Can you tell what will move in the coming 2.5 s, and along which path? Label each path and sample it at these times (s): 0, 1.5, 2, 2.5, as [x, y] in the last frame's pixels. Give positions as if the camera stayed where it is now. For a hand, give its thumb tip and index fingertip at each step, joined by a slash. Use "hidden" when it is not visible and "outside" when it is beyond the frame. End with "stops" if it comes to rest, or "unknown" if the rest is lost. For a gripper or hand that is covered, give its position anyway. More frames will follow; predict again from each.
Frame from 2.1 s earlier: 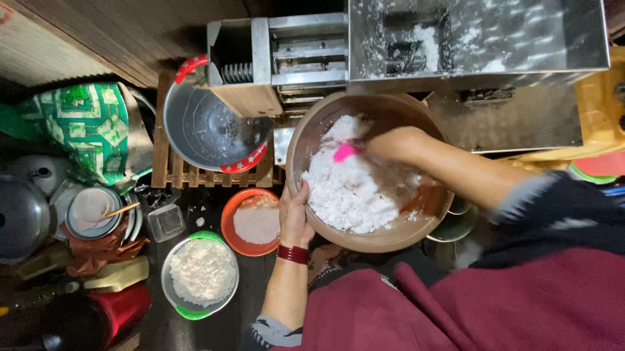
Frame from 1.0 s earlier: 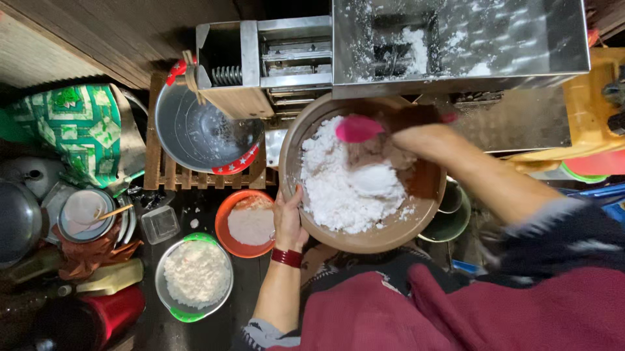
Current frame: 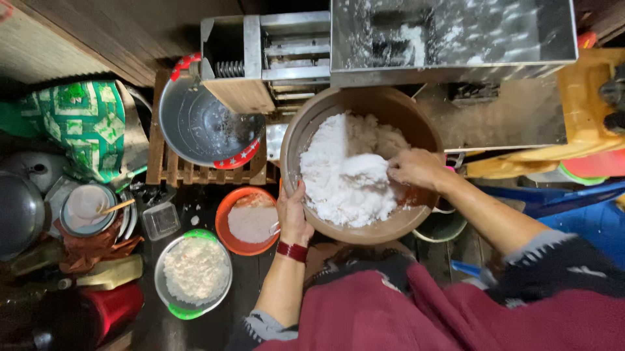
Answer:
pink plastic rice paddle: [395, 170] hidden hidden [484, 95]
right hand: [389, 173]/[396, 176] [362, 192]/[371, 196] [381, 182]/[380, 179] [478, 97]/[463, 93]

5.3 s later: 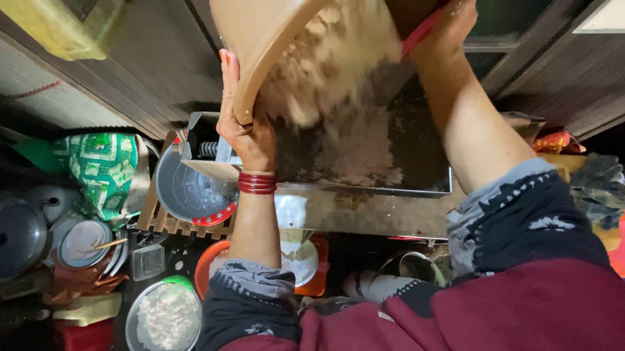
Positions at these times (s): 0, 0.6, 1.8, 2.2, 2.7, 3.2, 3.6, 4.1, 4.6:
brown plastic basin: [308, 39] [368, 57] [357, 19] outside outside outside outside [438, 43] outside
pink plastic rice paddle: hidden [532, 12] [354, 37] [364, 45] [377, 13] [436, 48] [513, 66] outside outside
heap of white grated coconut: [327, 63] [349, 159] [334, 129] [337, 112] [342, 117] [357, 141] stops
left hand: [249, 87]/[226, 54] [279, 103]/[285, 87] [265, 96]/[257, 90] [256, 79]/[249, 76] [261, 77]/[231, 47] [278, 65]/[277, 33] [256, 71]/[255, 45] [306, 94]/[299, 71] [302, 135]/[272, 87]

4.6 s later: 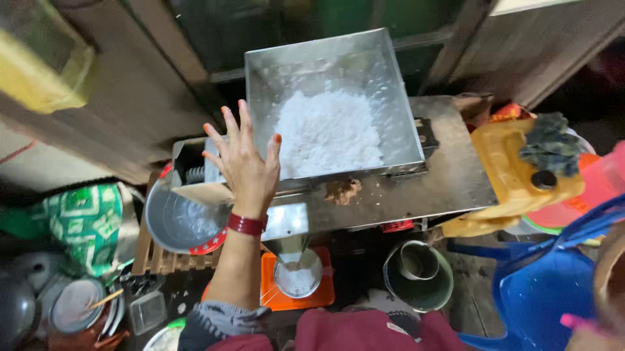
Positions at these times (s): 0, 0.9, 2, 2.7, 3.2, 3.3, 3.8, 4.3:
brown plastic basin: [612, 283] [578, 295] hidden hidden hidden hidden hidden hidden
pink plastic rice paddle: [582, 325] [482, 136] [373, 120] [353, 98] [342, 110] [342, 109] [340, 127] [354, 105]
heap of white grated coconut: [327, 133] [327, 133] [309, 135] [306, 126] [286, 119] [280, 118] [304, 125] [309, 127]
left hand: [283, 138]/[249, 98] [289, 153]/[256, 115] [291, 161]/[258, 121] stops
right hand: [583, 293]/[601, 273] [469, 176]/[473, 157] [349, 142]/[356, 141] [334, 128]/[339, 126] [356, 112]/[365, 112] [361, 112]/[366, 110] [347, 130]/[355, 131] [333, 132]/[334, 131]

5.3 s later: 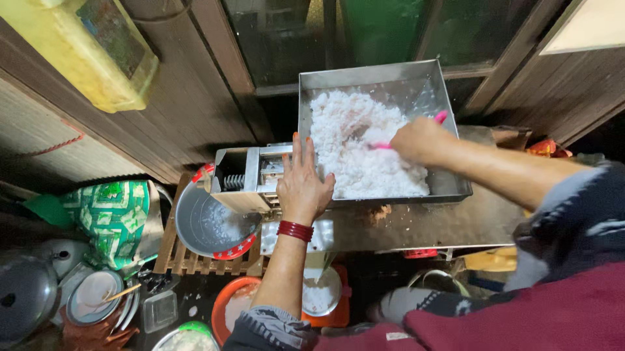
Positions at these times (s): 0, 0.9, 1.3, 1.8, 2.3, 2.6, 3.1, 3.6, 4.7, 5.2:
pink plastic rice paddle: [393, 142] [391, 127] [396, 135] [368, 124] [395, 128] [389, 156] [377, 118] [384, 149] [357, 149] [408, 134]
right hand: [402, 149]/[409, 146] [411, 131]/[411, 135] [381, 162]/[388, 162] [379, 133]/[385, 137] [413, 134]/[402, 130] [390, 167]/[399, 168] [388, 124]/[388, 125] [389, 158]/[395, 156] [362, 156]/[364, 159] [418, 134]/[424, 136]

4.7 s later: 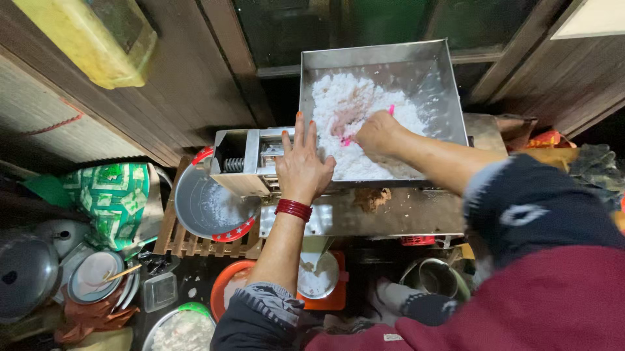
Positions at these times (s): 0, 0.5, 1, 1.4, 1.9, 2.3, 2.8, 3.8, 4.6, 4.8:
pink plastic rice paddle: [359, 133] [412, 117] [381, 128] [394, 142] [382, 112] [377, 136] [392, 107] [380, 130] [391, 107] [383, 140]
right hand: [364, 139]/[366, 142] [422, 117]/[428, 120] [391, 134]/[392, 131] [398, 150]/[406, 151] [390, 114]/[393, 118] [384, 151]/[383, 148] [394, 114]/[399, 115] [387, 133]/[391, 132] [406, 115]/[408, 116] [391, 146]/[396, 146]

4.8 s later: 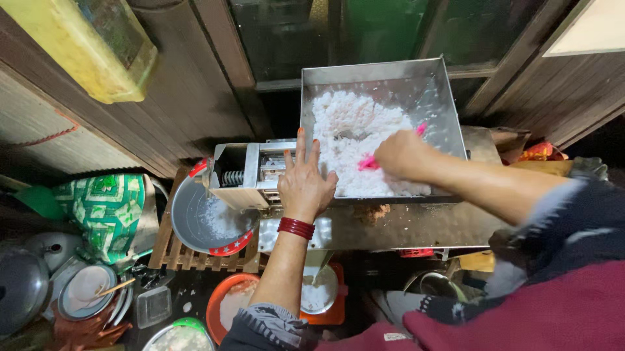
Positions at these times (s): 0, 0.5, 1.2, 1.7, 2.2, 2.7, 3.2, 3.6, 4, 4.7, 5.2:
pink plastic rice paddle: [382, 155] [375, 120] [386, 119] [373, 95] [359, 153] [355, 163] [341, 136] [349, 147] [318, 108] [317, 102] [340, 144]
heap of white grated coconut: [363, 146] [365, 148] [366, 149] [372, 148] [373, 145] [377, 142] [373, 146] [374, 148] [376, 148] [378, 152] [380, 152]
left hand: [332, 177]/[316, 141] [332, 176]/[315, 141] [329, 170]/[314, 132] [360, 144]/[357, 130] [344, 156]/[343, 158] [343, 172]/[339, 173] [334, 142]/[330, 141] [340, 147]/[337, 150] [312, 111]/[308, 118] [316, 114]/[311, 113] [327, 141]/[321, 145]
right hand: [390, 161]/[395, 160] [387, 125]/[385, 127] [401, 129]/[391, 125] [386, 124]/[384, 116] [440, 119]/[445, 86] [426, 122]/[441, 98] [425, 122]/[440, 100] [423, 115]/[453, 73] [410, 116]/[428, 75] [407, 122]/[417, 88] [406, 119]/[417, 85]

